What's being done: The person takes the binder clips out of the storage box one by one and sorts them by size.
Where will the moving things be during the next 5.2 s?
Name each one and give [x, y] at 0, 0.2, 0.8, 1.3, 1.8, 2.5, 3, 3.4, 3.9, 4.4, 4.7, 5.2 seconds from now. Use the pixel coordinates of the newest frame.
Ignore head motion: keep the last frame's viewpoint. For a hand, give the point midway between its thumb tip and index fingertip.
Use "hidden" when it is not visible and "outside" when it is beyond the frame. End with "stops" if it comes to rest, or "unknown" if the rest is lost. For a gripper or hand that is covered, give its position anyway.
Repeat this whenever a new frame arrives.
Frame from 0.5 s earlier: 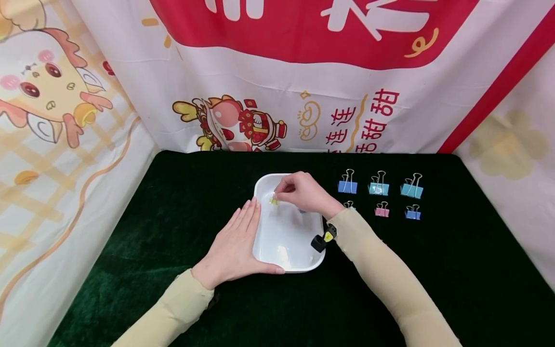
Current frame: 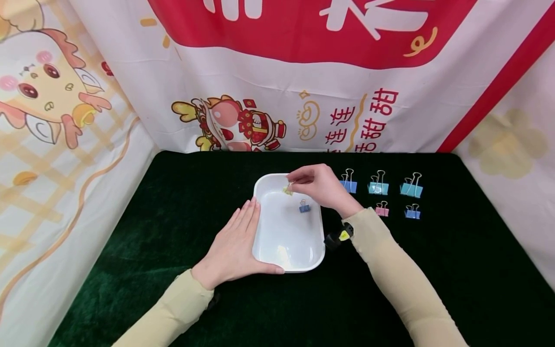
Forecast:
small yellow binder clip: [288, 190] [295, 189] [318, 193] [339, 197] [363, 202] [387, 215] [389, 230] stops
right hand: [284, 184] [291, 182] [314, 186] [336, 191] [360, 196] [383, 207] [385, 222] [385, 225] [382, 219] [369, 208] [354, 205] [328, 203]

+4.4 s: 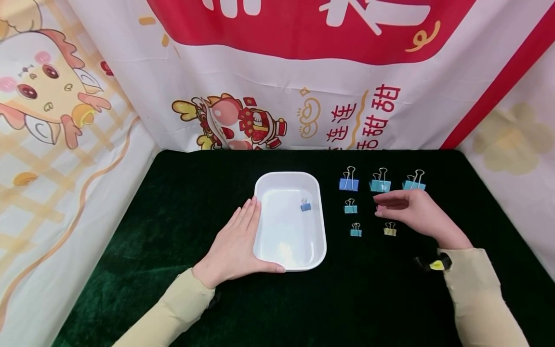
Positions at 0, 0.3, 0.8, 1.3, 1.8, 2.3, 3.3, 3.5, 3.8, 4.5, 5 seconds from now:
small blue binder clip: [305, 206] [305, 206] [305, 206] [305, 206] [305, 206] [305, 206] [293, 228] [294, 229] [292, 229] [289, 224] [310, 202]
right hand: [371, 206] [356, 204] [329, 202] [302, 205] [295, 203] [299, 206] [283, 227] [289, 227] [290, 229] [285, 225] [307, 204]

